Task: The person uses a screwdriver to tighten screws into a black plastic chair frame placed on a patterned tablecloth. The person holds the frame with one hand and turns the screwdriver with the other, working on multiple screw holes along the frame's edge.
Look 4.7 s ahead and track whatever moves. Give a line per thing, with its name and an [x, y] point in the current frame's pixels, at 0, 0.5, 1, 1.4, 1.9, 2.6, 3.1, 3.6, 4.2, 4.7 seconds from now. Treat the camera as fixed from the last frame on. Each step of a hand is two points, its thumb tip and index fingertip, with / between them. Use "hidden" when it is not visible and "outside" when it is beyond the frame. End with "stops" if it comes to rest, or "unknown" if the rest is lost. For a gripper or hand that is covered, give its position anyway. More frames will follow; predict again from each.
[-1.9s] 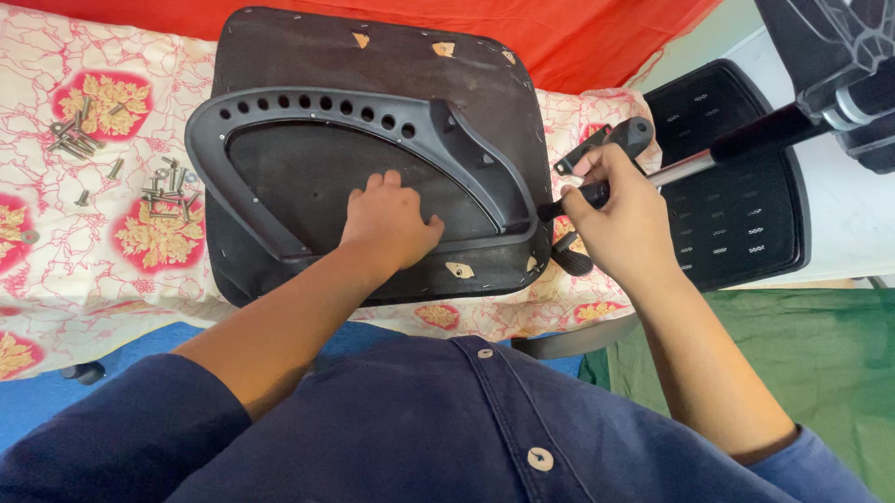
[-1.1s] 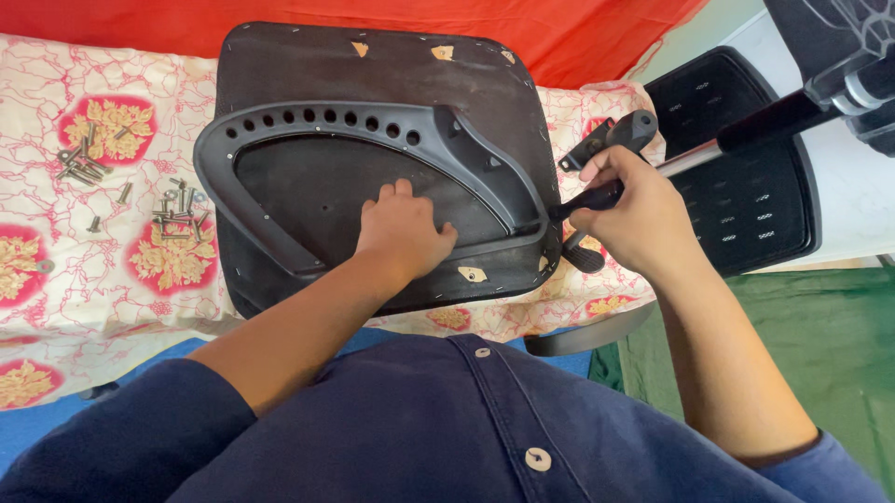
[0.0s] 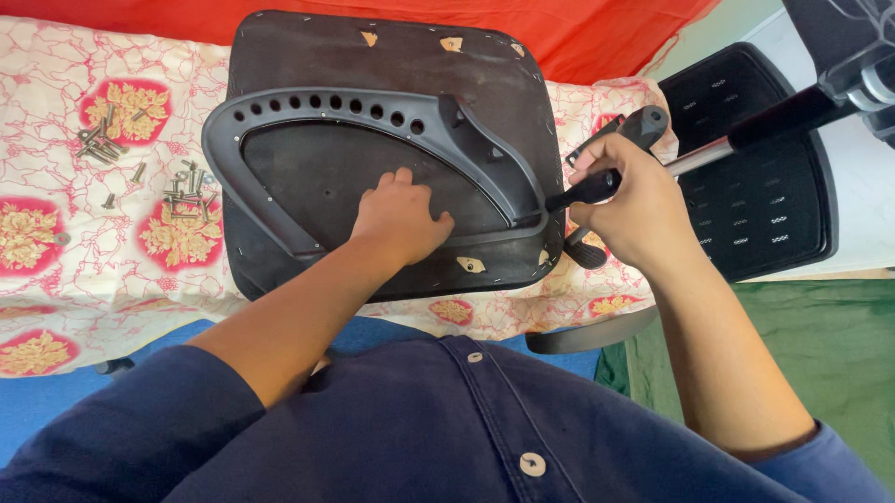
right hand: [572, 213]/[584, 175] [572, 209]/[588, 176] [573, 201]/[589, 174] [576, 191]/[595, 174] [560, 194]/[588, 174] [577, 174]/[590, 159] [564, 189]/[587, 176] [566, 194]/[591, 175] [573, 180]/[588, 174] [585, 187]/[595, 176]

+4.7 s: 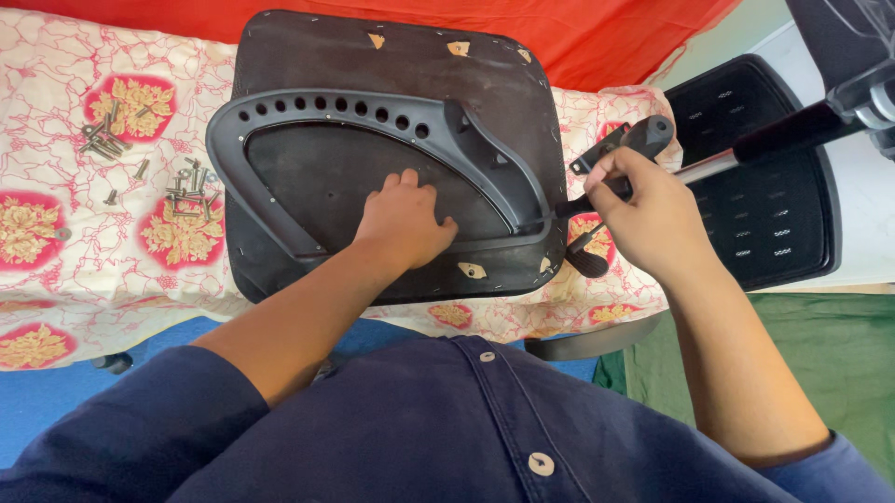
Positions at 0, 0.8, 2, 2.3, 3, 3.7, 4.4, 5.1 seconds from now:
right hand: [591, 194]/[601, 183] [578, 205]/[599, 172] [574, 208]/[591, 188] [588, 214]/[599, 174] [568, 213]/[595, 188] [573, 189]/[589, 177] [584, 189]/[600, 191] [575, 218]/[607, 189]

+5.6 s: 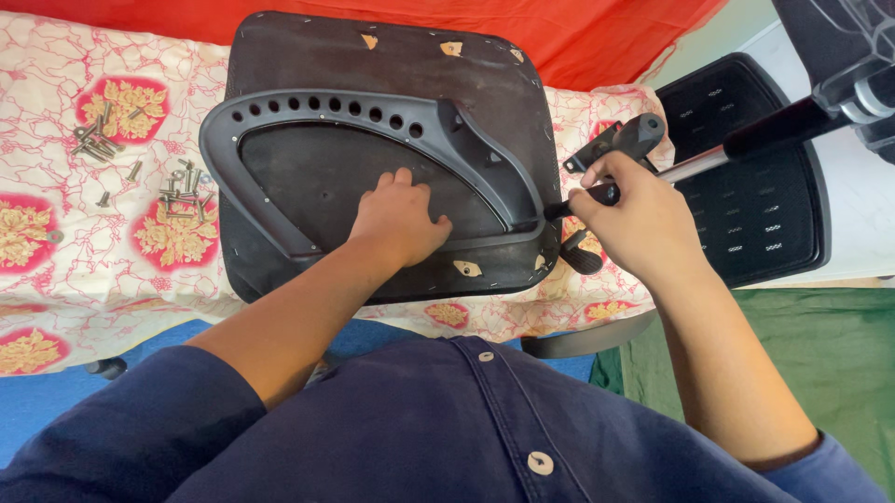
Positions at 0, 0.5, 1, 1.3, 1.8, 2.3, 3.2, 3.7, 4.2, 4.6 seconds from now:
black-handled screwdriver: [569, 205] [567, 205] [567, 207] [570, 203] [570, 204] [574, 198] [582, 208] [579, 198] [585, 194] [587, 203]
left hand: [443, 223]/[419, 203] [443, 223]/[419, 204] [443, 222]/[419, 204] [444, 223]/[419, 203] [445, 224]/[419, 203] [445, 224]/[421, 202] [495, 192]/[483, 205] [490, 189]/[483, 198] [477, 199]/[488, 200] [501, 205]/[501, 208]
right hand: [574, 200]/[595, 189] [573, 186]/[596, 184] [574, 189]/[593, 192] [573, 216]/[597, 188] [568, 216]/[588, 193] [573, 210]/[595, 183] [595, 194]/[608, 190] [585, 197]/[602, 180] [599, 188]/[616, 169] [594, 200]/[615, 181]

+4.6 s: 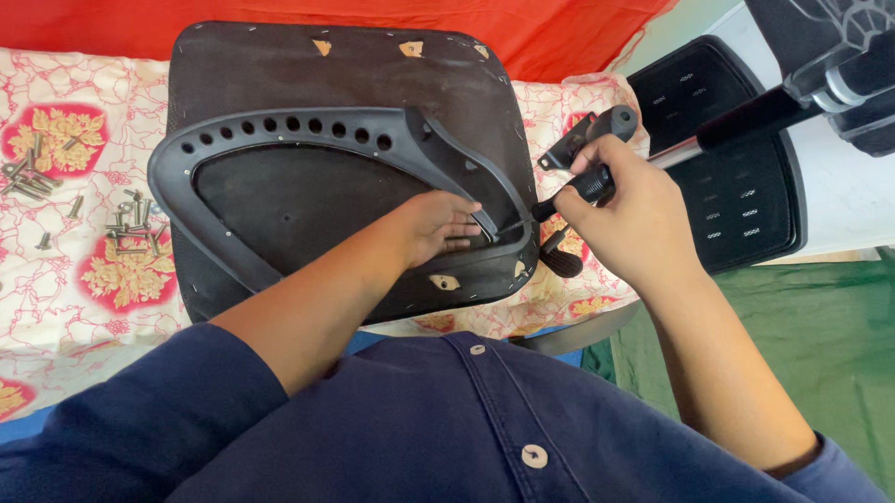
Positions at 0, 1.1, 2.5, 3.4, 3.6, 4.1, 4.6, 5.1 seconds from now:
black plastic armrest frame with holes: [341, 190] [328, 181] stops
left hand: [477, 206]/[478, 209] [454, 210]/[463, 193] [455, 204]/[471, 212] [452, 214]/[464, 202] [447, 215]/[464, 204] [449, 208]/[474, 196] [450, 213]/[472, 209] [451, 215]/[478, 210]
right hand: [564, 196]/[584, 176] [559, 198]/[582, 161] [556, 214]/[586, 177] [551, 224]/[576, 182] [550, 197]/[573, 188] [547, 221]/[565, 182] [544, 218]/[570, 179] [539, 222]/[561, 171]

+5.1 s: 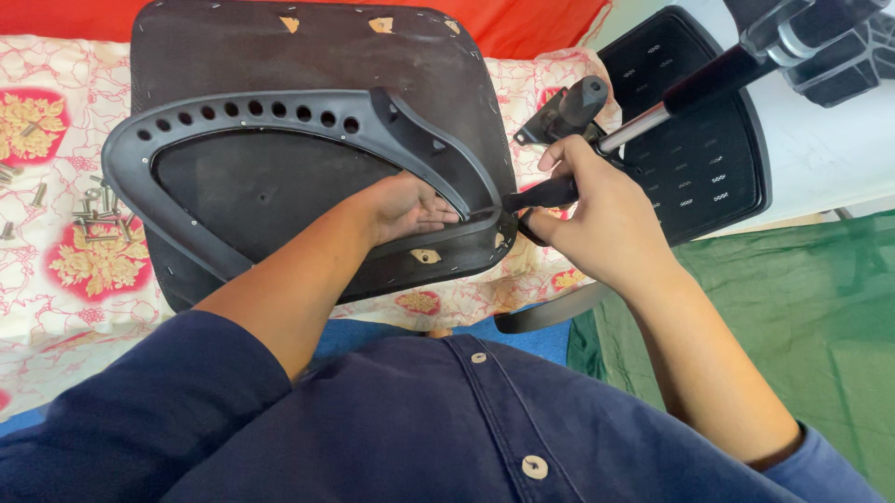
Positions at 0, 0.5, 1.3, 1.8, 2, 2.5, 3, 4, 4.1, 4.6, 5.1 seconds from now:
black-handled screwdriver: [531, 197] [535, 192] [531, 191] [535, 193] [532, 197] [539, 203] [538, 200] [546, 201] [549, 201] [552, 190] [552, 191]
left hand: [436, 206]/[463, 200] [439, 203]/[452, 205] [444, 201]/[457, 202] [446, 201]/[457, 201] [446, 202]/[457, 201] [445, 202]/[457, 201] [445, 200]/[458, 201] [457, 202]/[468, 202] [456, 202]/[469, 199] [456, 201]/[469, 201] [450, 193]/[465, 203]
right hand: [527, 214]/[548, 160] [541, 194]/[559, 163] [527, 197]/[548, 159] [531, 210]/[548, 159] [540, 184]/[560, 165] [521, 215]/[543, 182] [520, 200]/[545, 159] [589, 176]/[568, 188] [598, 163]/[582, 173] [609, 154]/[591, 156] [605, 150]/[591, 159]

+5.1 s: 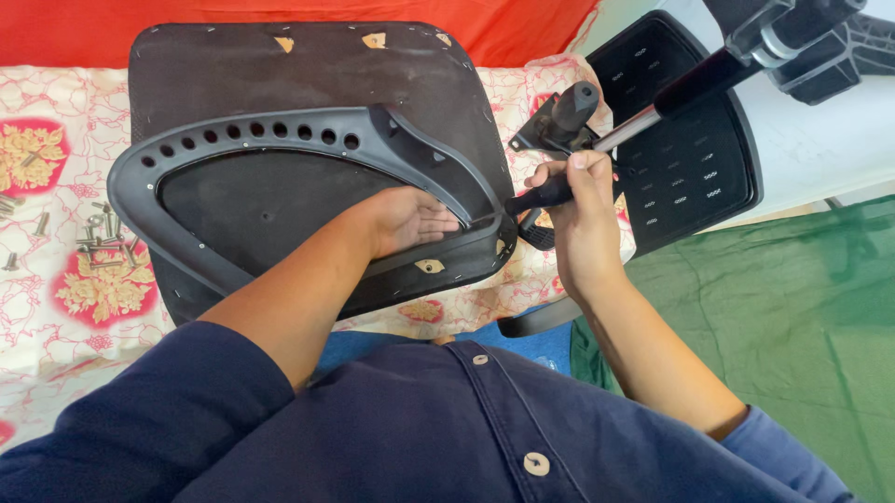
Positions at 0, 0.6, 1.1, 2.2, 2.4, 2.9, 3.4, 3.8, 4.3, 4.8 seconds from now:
black-handled screwdriver: [533, 197] [523, 228] [531, 222] [534, 200] [522, 202] [514, 206] [508, 209] [513, 207] [501, 194] [506, 195]
black plastic armrest frame with holes: [308, 193] [308, 187] [316, 180] [288, 191] stops
left hand: [437, 202]/[452, 212] [444, 202]/[463, 213] [444, 204]/[460, 205] [423, 218]/[441, 207] stops
right hand: [581, 155]/[569, 165] [592, 180]/[547, 220] [624, 177]/[568, 226] [584, 174]/[580, 171] [571, 177]/[566, 174] [555, 179]/[549, 177] [550, 181]/[544, 179] [556, 180]/[551, 178] [550, 157]/[524, 170] [552, 163]/[530, 171]

